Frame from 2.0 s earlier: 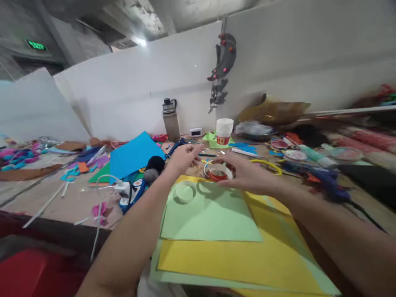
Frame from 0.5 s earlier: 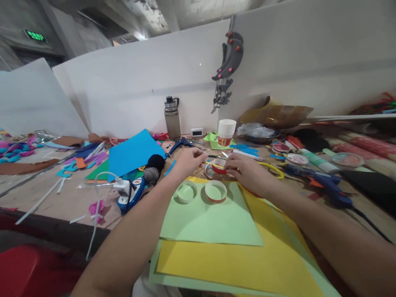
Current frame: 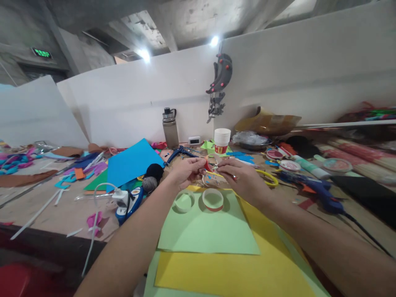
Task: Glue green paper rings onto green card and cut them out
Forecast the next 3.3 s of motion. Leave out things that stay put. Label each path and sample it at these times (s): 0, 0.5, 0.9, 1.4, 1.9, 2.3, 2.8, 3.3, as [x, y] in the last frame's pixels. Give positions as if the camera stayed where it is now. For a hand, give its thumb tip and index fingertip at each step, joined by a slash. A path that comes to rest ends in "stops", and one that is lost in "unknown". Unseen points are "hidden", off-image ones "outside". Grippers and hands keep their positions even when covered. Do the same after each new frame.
left hand: [209, 159]/[207, 164] [211, 159]/[210, 165] [216, 162]/[216, 167] [218, 166]/[214, 172] [214, 162]/[211, 170] [218, 168]/[210, 173] [220, 167]/[211, 170] [220, 169]/[213, 172]

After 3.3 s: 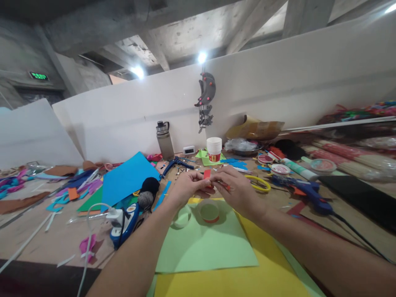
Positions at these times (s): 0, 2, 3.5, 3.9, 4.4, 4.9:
red patterned paper cup ring: [207, 176] [185, 160] [209, 182] [207, 171] [193, 163] [193, 164]
scissors with red and yellow handles: [252, 181] [231, 186] [227, 171] [229, 170] [221, 173] [220, 174]
left hand: [213, 181]/[207, 183] [189, 162]/[188, 163] [204, 170]/[209, 174] [210, 177]/[207, 163] [196, 167]/[192, 154] [192, 165]/[190, 154]
right hand: [214, 182]/[211, 183] [234, 191]/[231, 174] [214, 173]/[219, 160] [215, 172]/[220, 159] [220, 178]/[215, 165] [220, 179]/[214, 167]

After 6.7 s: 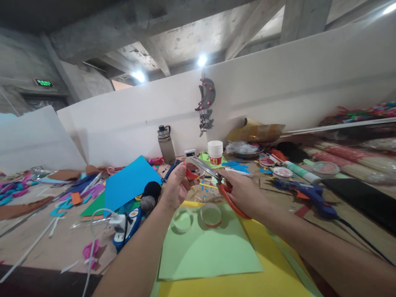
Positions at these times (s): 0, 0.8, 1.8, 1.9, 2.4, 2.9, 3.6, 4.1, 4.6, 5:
red patterned paper cup ring: [192, 170] [193, 172] [190, 180] stops
left hand: [185, 165]/[195, 163] [194, 169]/[190, 163] [196, 171]/[192, 172] [196, 171]/[192, 173] [196, 172]/[193, 172] [198, 174]/[194, 172] [197, 172]/[192, 171] [201, 175]/[194, 174] [198, 171]/[192, 171] [197, 171]/[193, 173]

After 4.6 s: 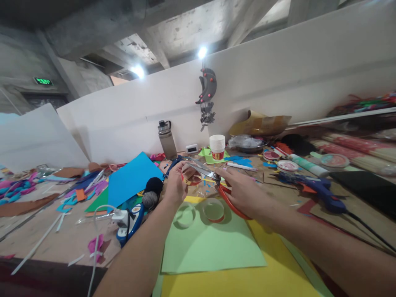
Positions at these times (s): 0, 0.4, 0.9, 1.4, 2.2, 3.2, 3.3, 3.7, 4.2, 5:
scissors with red and yellow handles: [218, 178] [219, 179] [218, 179] [218, 179] [219, 179] [226, 175] [224, 177] [219, 179] stops
right hand: [220, 185]/[212, 170] [220, 185]/[212, 170] [220, 186]/[212, 171] [220, 186]/[212, 174] [219, 186]/[210, 170] [219, 178]/[216, 170] [217, 180]/[214, 168] [215, 186]/[210, 170] [216, 186]/[211, 171] [218, 185]/[215, 180]

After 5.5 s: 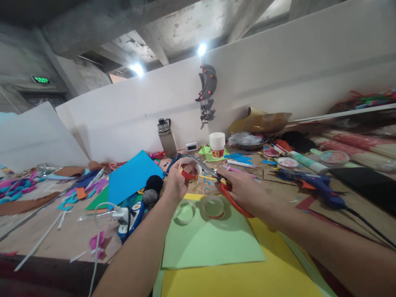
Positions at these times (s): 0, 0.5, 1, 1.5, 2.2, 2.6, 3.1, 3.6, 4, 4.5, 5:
red patterned paper cup ring: [189, 170] [192, 173] [198, 176] [207, 174] [218, 173] [208, 165] [218, 172] [203, 175] [189, 166] [194, 167] [194, 167]
scissors with red and yellow handles: [220, 178] [220, 178] [230, 166] [224, 170] [241, 161] [242, 158] [239, 162] [227, 167] [219, 177] stops
left hand: [197, 162]/[194, 164] [200, 164]/[198, 167] [208, 168]/[203, 170] [202, 172]/[207, 168] [209, 170]/[209, 160] [213, 172]/[210, 172] [202, 164]/[212, 176] [208, 165]/[203, 169] [194, 158]/[186, 160] [192, 161]/[188, 160] [192, 161]/[189, 161]
right hand: [219, 182]/[214, 177] [217, 183]/[209, 169] [216, 172]/[218, 165] [210, 181]/[212, 166] [227, 165]/[227, 159] [227, 159]/[229, 160] [221, 168]/[228, 159] [214, 172]/[216, 163] [213, 183]/[210, 174] [214, 186]/[213, 182] [213, 186]/[213, 182]

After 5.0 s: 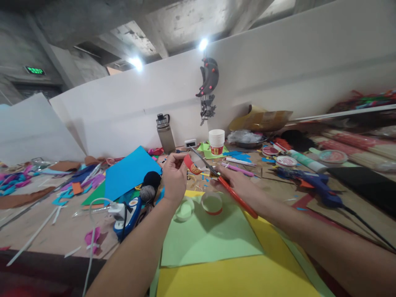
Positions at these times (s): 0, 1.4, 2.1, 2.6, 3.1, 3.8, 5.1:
left hand: [190, 157]/[187, 157] [195, 157]/[188, 159] [196, 157]/[189, 158] [198, 161]/[191, 160] [196, 162]/[191, 160] [197, 163]/[191, 161] [195, 159]/[191, 158]

